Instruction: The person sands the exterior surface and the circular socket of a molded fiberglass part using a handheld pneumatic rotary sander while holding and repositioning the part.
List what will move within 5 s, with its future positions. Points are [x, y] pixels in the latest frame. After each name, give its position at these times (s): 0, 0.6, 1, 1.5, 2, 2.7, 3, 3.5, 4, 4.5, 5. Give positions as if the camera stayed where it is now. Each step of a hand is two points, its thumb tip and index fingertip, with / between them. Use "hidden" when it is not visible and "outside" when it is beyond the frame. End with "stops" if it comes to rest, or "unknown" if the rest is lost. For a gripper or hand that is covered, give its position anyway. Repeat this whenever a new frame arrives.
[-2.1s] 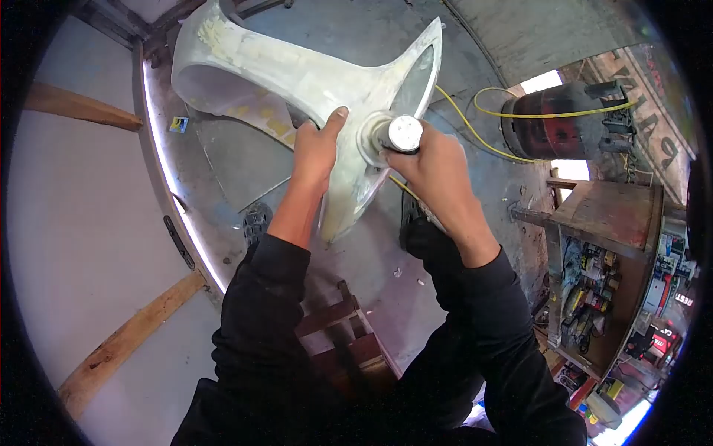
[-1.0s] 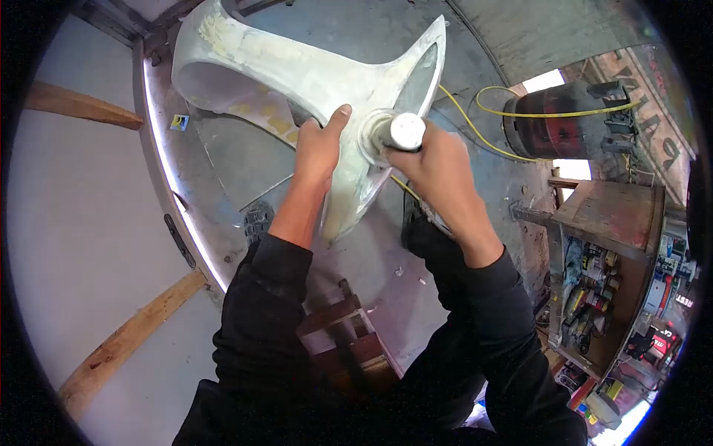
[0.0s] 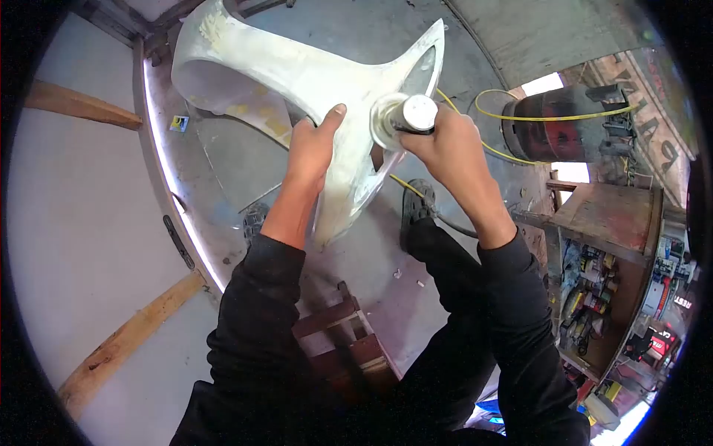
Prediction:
pneumatic rotary sander: [410, 116] [397, 140] [394, 134] [405, 125] [372, 169] [389, 143] [387, 147] [389, 137] [405, 109] [355, 195] [410, 98]
right hand: [405, 134]/[420, 123] [391, 158]/[406, 139] [390, 154]/[407, 138] [398, 144]/[415, 131] [373, 192]/[390, 164] [385, 166]/[401, 144] [383, 168]/[400, 147] [384, 158]/[405, 143] [396, 131]/[413, 119] [359, 219]/[371, 188] [399, 118]/[418, 108]

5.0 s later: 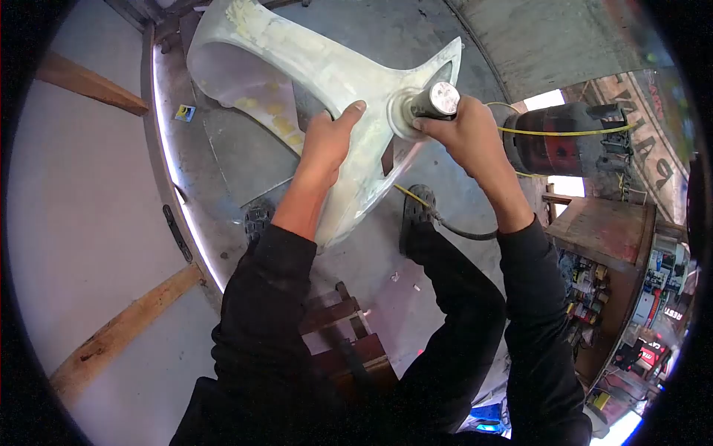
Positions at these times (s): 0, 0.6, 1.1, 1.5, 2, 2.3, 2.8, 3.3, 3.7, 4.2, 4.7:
pneumatic rotary sander: [431, 105] [400, 155] [410, 137] [422, 125] [389, 162] [423, 114] [394, 154] [412, 128] [422, 114] [413, 133] [404, 163]
right hand: [421, 122]/[437, 115] [396, 175]/[413, 154] [404, 161]/[419, 144] [413, 145]/[430, 137] [389, 185]/[405, 164] [415, 136]/[433, 128] [391, 175]/[410, 159] [405, 152]/[422, 141] [413, 134]/[430, 127] [409, 155]/[425, 143] [398, 182]/[410, 167]

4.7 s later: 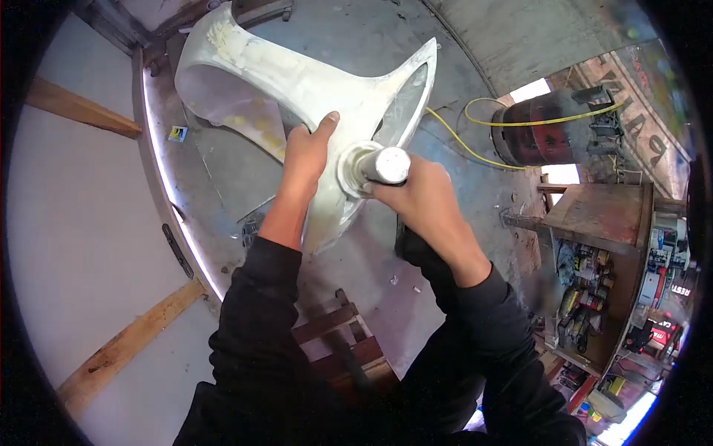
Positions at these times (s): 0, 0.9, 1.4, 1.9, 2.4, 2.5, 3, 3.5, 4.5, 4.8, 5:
white molded fiberglass part: [324, 93] [326, 102] [327, 100] [328, 94] [337, 79] [339, 75] [333, 75] [327, 76] [357, 83] [332, 121] [339, 118]
pneumatic rotary sander: [381, 166] [408, 144] [410, 143] [410, 144] [407, 147] [405, 143] [400, 134] [401, 127] [418, 124] [399, 126] [399, 143]
left hand: [336, 116]/[331, 128] [349, 141]/[326, 119] [357, 130]/[314, 122] [347, 140]/[329, 113] [313, 101]/[333, 90] [304, 97]/[326, 90] [341, 129]/[324, 96] [344, 165]/[343, 154] [313, 232]/[301, 183] [321, 197]/[290, 149] [307, 205]/[276, 150]
right hand: [377, 184]/[388, 169] [395, 153]/[400, 153] [396, 153]/[401, 151] [396, 154]/[400, 156] [410, 137]/[393, 147] [412, 133]/[389, 140] [406, 125]/[380, 130] [408, 118]/[384, 127] [429, 115]/[396, 120] [383, 132]/[380, 133] [376, 156]/[387, 155]

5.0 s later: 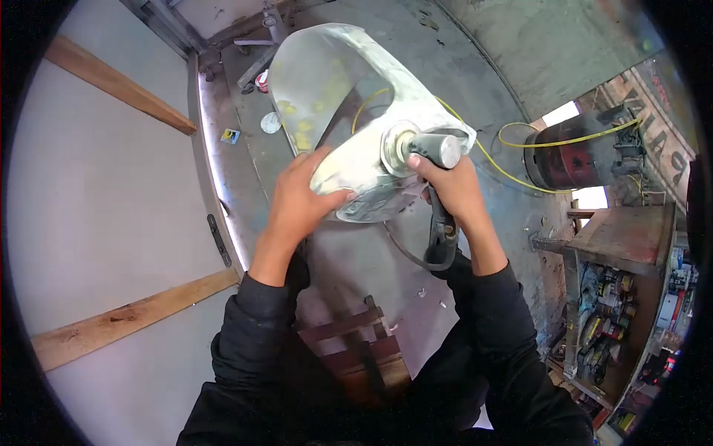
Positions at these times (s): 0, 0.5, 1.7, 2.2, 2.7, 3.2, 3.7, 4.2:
white molded fiberglass part: [379, 128] [390, 122] [399, 113] [405, 110] stops
pneumatic rotary sander: [427, 151] [414, 162] [408, 168] [413, 160] [405, 160] [409, 157] [428, 139] [393, 164]
left hand: [349, 196]/[327, 150] [345, 201]/[323, 161] [339, 149]/[336, 137] [338, 142]/[337, 132] [337, 139]/[336, 129] [325, 143]/[333, 131] [318, 147]/[329, 134] [317, 148]/[329, 134]
right hand: [407, 159]/[417, 161] [406, 174]/[425, 159] [392, 178]/[416, 161] [398, 171]/[419, 152] [392, 171]/[416, 151] [393, 169]/[416, 148] [414, 148]/[430, 138] [380, 180]/[404, 150]

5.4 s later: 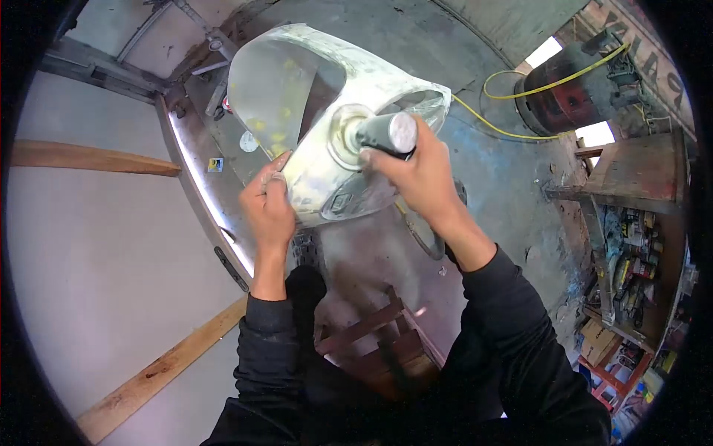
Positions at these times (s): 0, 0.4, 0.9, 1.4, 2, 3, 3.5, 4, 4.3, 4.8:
pneumatic rotary sander: [380, 134] [385, 132] [364, 160] [382, 138] [390, 126] [385, 133] [389, 132] [381, 140] [368, 151] [395, 121]
right hand: [366, 153]/[385, 127] [372, 152]/[390, 129] [352, 180]/[372, 146] [368, 158]/[386, 133] [374, 143]/[392, 122] [371, 153]/[388, 129] [375, 151]/[390, 126] [366, 159]/[382, 133] [356, 170]/[374, 142] [378, 137]/[393, 119]

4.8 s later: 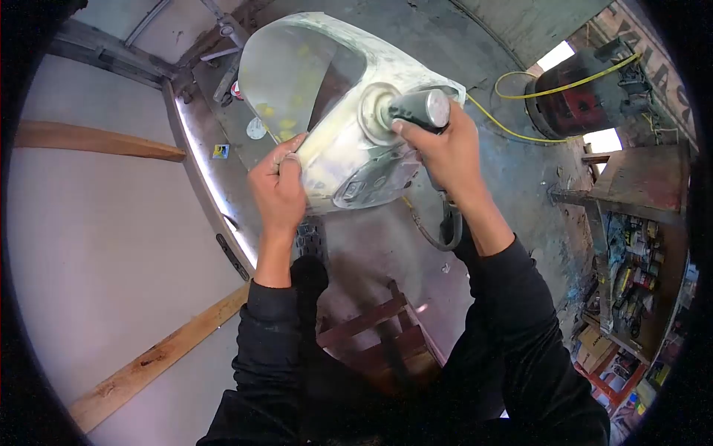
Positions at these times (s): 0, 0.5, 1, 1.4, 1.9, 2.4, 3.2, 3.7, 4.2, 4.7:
pneumatic rotary sander: [413, 110] [370, 152] [417, 109] [385, 134] [403, 118] [378, 141] [398, 122] [410, 112] [374, 144] [365, 156]
left hand: [290, 156]/[302, 135] [292, 157]/[305, 134] [289, 156]/[302, 134] [290, 155]/[302, 133] [290, 155]/[304, 133] [293, 153]/[304, 131] [295, 149]/[308, 129] [295, 148]/[308, 126] [296, 144]/[310, 123] [296, 138]/[314, 121]
right hand: [396, 125]/[411, 109] [355, 175]/[377, 140] [399, 124]/[413, 109] [367, 154]/[387, 128] [384, 136]/[401, 117] [362, 163]/[382, 134] [381, 140]/[399, 118] [390, 128]/[408, 112] [357, 169]/[381, 133] [349, 181]/[371, 139]

